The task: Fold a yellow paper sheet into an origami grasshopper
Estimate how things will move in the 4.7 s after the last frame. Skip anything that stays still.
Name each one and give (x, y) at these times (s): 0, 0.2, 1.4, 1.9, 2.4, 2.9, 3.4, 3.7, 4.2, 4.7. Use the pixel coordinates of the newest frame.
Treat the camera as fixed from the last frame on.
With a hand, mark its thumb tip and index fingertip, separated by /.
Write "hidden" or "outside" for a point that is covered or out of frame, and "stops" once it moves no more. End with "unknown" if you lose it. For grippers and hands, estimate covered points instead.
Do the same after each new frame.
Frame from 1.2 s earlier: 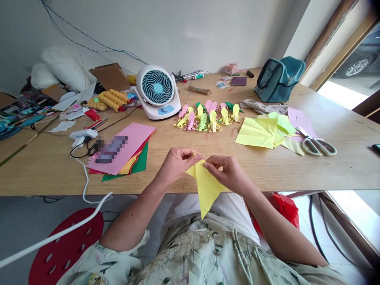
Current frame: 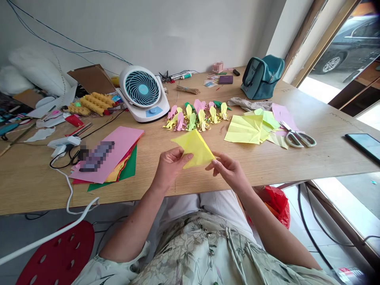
folded yellow paper sheet: (195, 149) (203, 158) (212, 153) (211, 153) (212, 162) (211, 165) (211, 160) (200, 151) (194, 146) (183, 144)
white-handled scissors: (296, 136) (296, 136) (296, 136) (296, 136) (296, 136) (296, 136) (296, 136) (290, 133) (302, 135) (235, 181)
left hand: (195, 155)/(193, 156) (190, 157)/(197, 154) (219, 165)/(214, 161) (210, 157)/(206, 165) (190, 145)/(188, 145) (193, 146)/(191, 151) (212, 168)/(209, 161) (205, 156)/(203, 153) (195, 147)/(195, 146) (182, 145)/(183, 139)
right hand: (213, 160)/(208, 160) (220, 156)/(211, 150) (240, 155)/(240, 143) (216, 167)/(213, 166) (214, 176)/(214, 173) (213, 180)/(212, 177) (213, 174)/(211, 173) (281, 136)/(283, 137) (300, 137)/(310, 138) (240, 187)/(225, 191)

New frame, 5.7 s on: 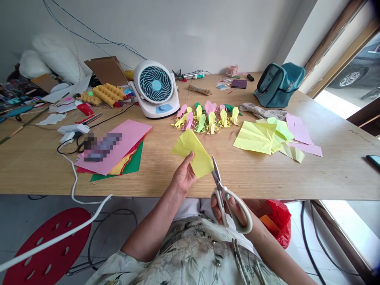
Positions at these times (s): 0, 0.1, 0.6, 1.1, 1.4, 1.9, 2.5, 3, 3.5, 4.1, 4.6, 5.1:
folded yellow paper sheet: (194, 150) (193, 152) (193, 151) (193, 151) (193, 151) (196, 154) (197, 156) (194, 156) (194, 159) (194, 164) stops
white-handled scissors: (224, 198) (225, 198) (226, 198) (227, 199) (228, 200) (224, 198) (224, 197) (220, 195) (219, 193) stops
left hand: (195, 153)/(197, 151) (200, 156)/(200, 155) (202, 157)/(198, 156) (201, 156)/(198, 154) (201, 156)/(198, 154) (206, 162)/(207, 159) (208, 164)/(208, 162) (207, 166)/(206, 164) (206, 169)/(207, 167) (207, 174)/(207, 172) (208, 177)/(209, 177) (201, 170)/(206, 174)
right hand: (230, 198)/(212, 206) (230, 197)/(212, 206) (236, 200)/(213, 208) (233, 200)/(218, 213) (232, 201)/(219, 213) (229, 198)/(214, 209) (228, 195)/(213, 208) (224, 194)/(210, 206) unknown

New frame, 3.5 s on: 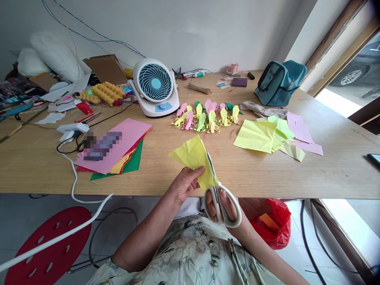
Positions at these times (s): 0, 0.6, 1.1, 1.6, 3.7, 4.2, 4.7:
left hand: (206, 168)/(207, 166) (207, 173)/(207, 170) (208, 176)/(209, 176) (201, 169)/(206, 172) (199, 158)/(195, 152) (201, 157)/(197, 151) (201, 157)/(195, 148)

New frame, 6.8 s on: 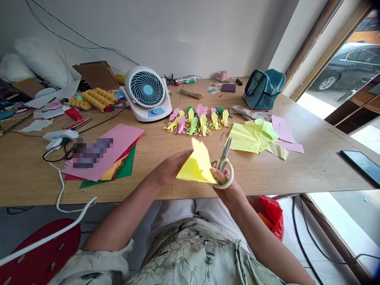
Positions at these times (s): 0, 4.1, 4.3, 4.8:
folded yellow paper sheet: (197, 165) (186, 151) stops
white-handled scissors: (223, 164) (209, 190) (211, 188) (226, 167)
left hand: (197, 158)/(204, 158) (194, 165)/(191, 164) (194, 166)/(191, 165) (192, 165)/(187, 163)
right hand: (210, 169)/(213, 168) (211, 188)/(200, 200) (212, 188)/(202, 199) (221, 174)/(223, 176)

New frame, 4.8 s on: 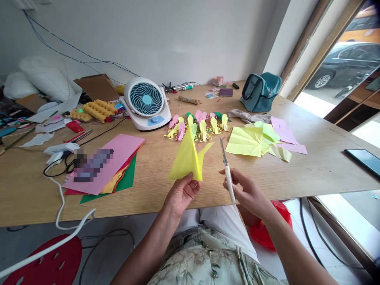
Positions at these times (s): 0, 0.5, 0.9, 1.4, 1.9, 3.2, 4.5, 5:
folded yellow paper sheet: (186, 159) (187, 151) (199, 155) (186, 143) (188, 149) (190, 182) (193, 142) (190, 149)
white-handled scissors: (228, 174) (228, 165) (294, 148) stops
yellow paper offcut strip: (205, 150) (206, 148) (219, 148) (268, 139) (281, 151) (272, 141) stops
left hand: (193, 174)/(188, 171) (193, 166)/(188, 162) (206, 162)/(203, 160) (193, 151)/(189, 155) (190, 154)/(184, 162) (191, 183)/(193, 178) (192, 146)/(189, 145) (191, 150)/(190, 148)
right hand: (224, 182)/(226, 184) (231, 169)/(234, 169) (213, 145)/(208, 149) (263, 131)/(263, 129) (272, 135)/(275, 127) (207, 171)/(207, 167) (250, 140)/(250, 138) (202, 153)/(200, 149)

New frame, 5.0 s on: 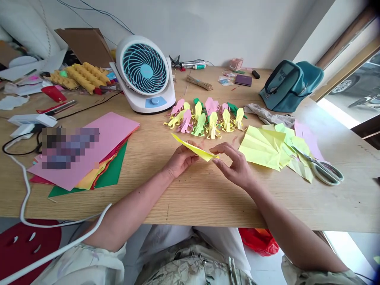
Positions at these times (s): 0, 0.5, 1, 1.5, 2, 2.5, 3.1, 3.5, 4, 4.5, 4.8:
folded yellow paper sheet: (197, 150) (199, 155) (201, 153) (203, 172) (207, 174) (209, 176) stops
left hand: (199, 152)/(197, 148) (201, 156)/(201, 142) (203, 155)/(200, 137) (199, 160)/(200, 137) (197, 171)/(203, 173) (199, 177)/(214, 172) (206, 183)/(211, 181) (204, 180)/(206, 176) (194, 191)/(204, 170) (204, 186)/(208, 174) (208, 180)/(210, 183)
right hand: (213, 160)/(211, 154) (213, 162)/(208, 157) (213, 165)/(208, 164) (211, 167)/(209, 168) (220, 172)/(217, 167) (229, 175)/(223, 174) (231, 177)/(227, 181) stops

